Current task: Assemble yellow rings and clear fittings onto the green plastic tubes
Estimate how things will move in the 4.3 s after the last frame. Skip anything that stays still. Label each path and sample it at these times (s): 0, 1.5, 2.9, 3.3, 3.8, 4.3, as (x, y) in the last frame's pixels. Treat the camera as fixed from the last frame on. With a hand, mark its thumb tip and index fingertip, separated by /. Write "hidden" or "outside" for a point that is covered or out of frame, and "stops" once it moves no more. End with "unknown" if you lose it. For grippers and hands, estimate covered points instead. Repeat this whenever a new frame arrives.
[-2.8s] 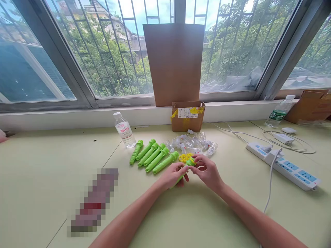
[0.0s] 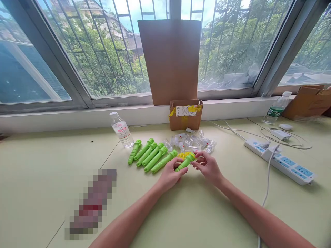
left hand: (189, 168)/(186, 164) (184, 163)/(186, 165) (187, 165)/(183, 166) (186, 164)/(183, 166) stops

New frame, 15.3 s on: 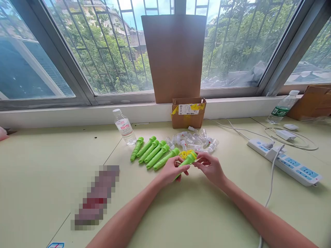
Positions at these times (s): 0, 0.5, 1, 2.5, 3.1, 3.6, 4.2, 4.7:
left hand: (190, 165)/(185, 165) (190, 166)/(185, 166) (190, 165)/(185, 166) (190, 162)/(188, 168) (187, 160)/(187, 168) (192, 167)/(187, 165) (190, 163)/(188, 170) (189, 161)/(187, 172)

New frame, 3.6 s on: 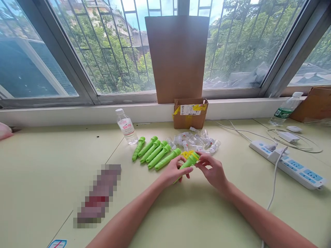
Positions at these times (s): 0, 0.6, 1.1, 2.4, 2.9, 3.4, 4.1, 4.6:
left hand: (194, 168)/(189, 166) (192, 163)/(190, 170) (190, 162)/(188, 172) (191, 165)/(188, 167) (190, 163)/(189, 168) (190, 162)/(189, 169) (193, 166)/(187, 166) (192, 166)/(188, 168)

